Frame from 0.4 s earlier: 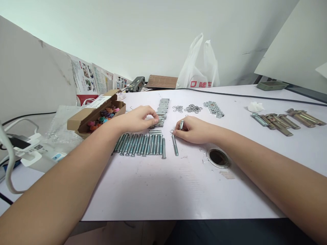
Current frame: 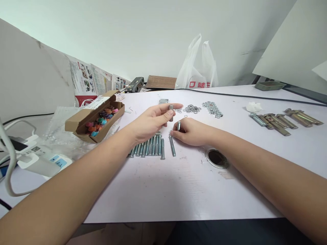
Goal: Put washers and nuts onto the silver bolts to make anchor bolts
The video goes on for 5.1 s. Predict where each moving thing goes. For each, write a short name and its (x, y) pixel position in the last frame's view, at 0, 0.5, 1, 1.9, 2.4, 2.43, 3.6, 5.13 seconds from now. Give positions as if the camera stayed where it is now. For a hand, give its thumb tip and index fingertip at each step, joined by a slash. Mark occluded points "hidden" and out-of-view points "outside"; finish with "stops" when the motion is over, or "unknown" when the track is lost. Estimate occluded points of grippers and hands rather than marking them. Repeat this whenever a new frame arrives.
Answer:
silver expansion sleeve: (171, 109) (174, 113) (176, 126) (176, 130) stops
left hand: (177, 111)/(182, 108) (183, 115)/(181, 113) (184, 127)/(183, 125) (173, 132)/(174, 130) (172, 122)/(169, 123) (173, 120)/(170, 121) (182, 117)/(178, 125) (180, 135)/(180, 126)
right hand: (172, 133)/(182, 138) (171, 134)/(180, 137) (177, 140)/(185, 136) (178, 124)/(178, 122) (195, 110)/(197, 114) (194, 112)/(196, 115) (180, 119)/(193, 126) unknown

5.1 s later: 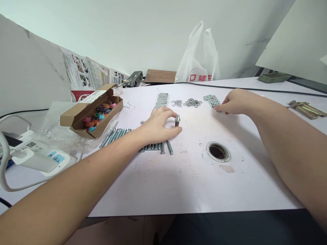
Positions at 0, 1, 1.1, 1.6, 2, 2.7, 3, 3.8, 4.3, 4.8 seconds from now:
left hand: (179, 129)/(179, 120) (180, 130)/(179, 131) stops

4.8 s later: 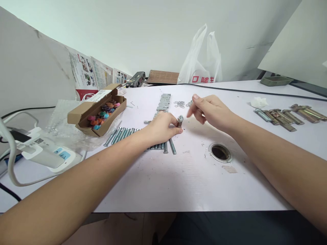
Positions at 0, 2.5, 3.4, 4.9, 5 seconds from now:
silver bolt: (180, 122) hidden (256, 115) stops
silver bolt: (172, 146) (172, 146) (175, 139) (179, 117) (178, 117)
silver expansion sleeve: hidden hidden (162, 105) (173, 107) (173, 108)
left hand: (182, 130)/(180, 132) (164, 122)/(163, 120) (164, 103)/(164, 101) (178, 108)/(176, 103) (178, 108)/(177, 103)
right hand: (191, 94)/(193, 121) (224, 99)/(229, 105) (176, 142)/(184, 149) (175, 118)/(176, 113) (175, 118)/(175, 112)

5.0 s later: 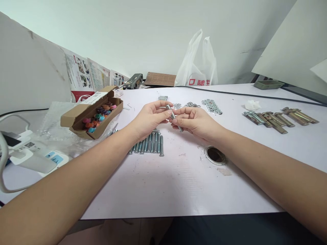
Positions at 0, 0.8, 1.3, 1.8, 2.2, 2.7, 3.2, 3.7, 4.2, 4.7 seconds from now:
silver bolt: (175, 120) (176, 127) (175, 127) (174, 123) stops
silver expansion sleeve: (170, 111) (176, 128) (175, 128) (174, 125) stops
flat washer: hidden hidden hidden (193, 112) (174, 118) (175, 121) (175, 121) hidden hidden hidden
small spring washer: hidden hidden hidden hidden hidden hidden (180, 112) (174, 120) stops
left hand: (175, 112)/(174, 106) (177, 131)/(180, 130) (176, 135)/(178, 134) (176, 131)/(176, 130) stops
right hand: (171, 121)/(172, 115) (184, 126)/(184, 119) (197, 111)/(200, 112) (192, 113)/(201, 114) (173, 119)/(190, 123) (182, 113)/(181, 112) (182, 114)/(183, 117) (173, 121)/(178, 124) (175, 120)/(178, 121) (189, 107)/(191, 108)

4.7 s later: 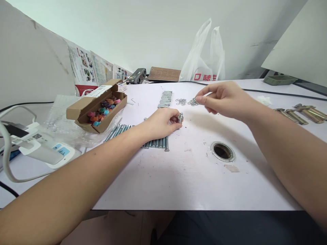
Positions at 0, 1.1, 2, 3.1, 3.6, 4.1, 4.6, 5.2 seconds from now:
silver hex nut: hidden (216, 106) (184, 108) (181, 114) stops
right hand: (197, 101)/(198, 103) (218, 109)/(222, 110) (185, 112)/(186, 118) (182, 119)/(178, 113) (182, 121)/(182, 116) (191, 100)/(203, 122) (193, 94)/(197, 120) (183, 108)/(184, 116)

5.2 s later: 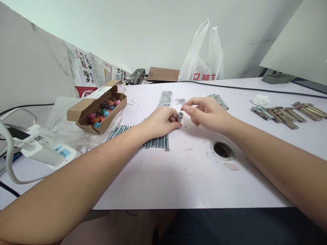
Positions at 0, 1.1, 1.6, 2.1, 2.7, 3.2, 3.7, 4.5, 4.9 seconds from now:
silver bolt: (179, 118) (249, 109) (263, 114) stops
silver bolt: (167, 142) (167, 142) (167, 142) (167, 142) (170, 137) (179, 122) (176, 120) (183, 124) (182, 124)
silver expansion sleeve: (179, 120) (248, 111) hidden hidden hidden hidden hidden hidden hidden
silver hex nut: hidden hidden hidden hidden hidden (222, 106) (205, 102) (202, 99) (234, 92)
flat washer: hidden hidden hidden hidden hidden hidden hidden (194, 101) (232, 93)
left hand: (181, 125)/(177, 125) (182, 119)/(179, 120) (161, 110)/(157, 114) (166, 126)/(167, 125) (171, 151)/(171, 131) (176, 135)/(184, 115) (182, 131)/(186, 120) (184, 132)/(185, 128) (185, 132)/(185, 127)
right hand: (182, 108)/(183, 116) (244, 86)/(260, 91) unknown

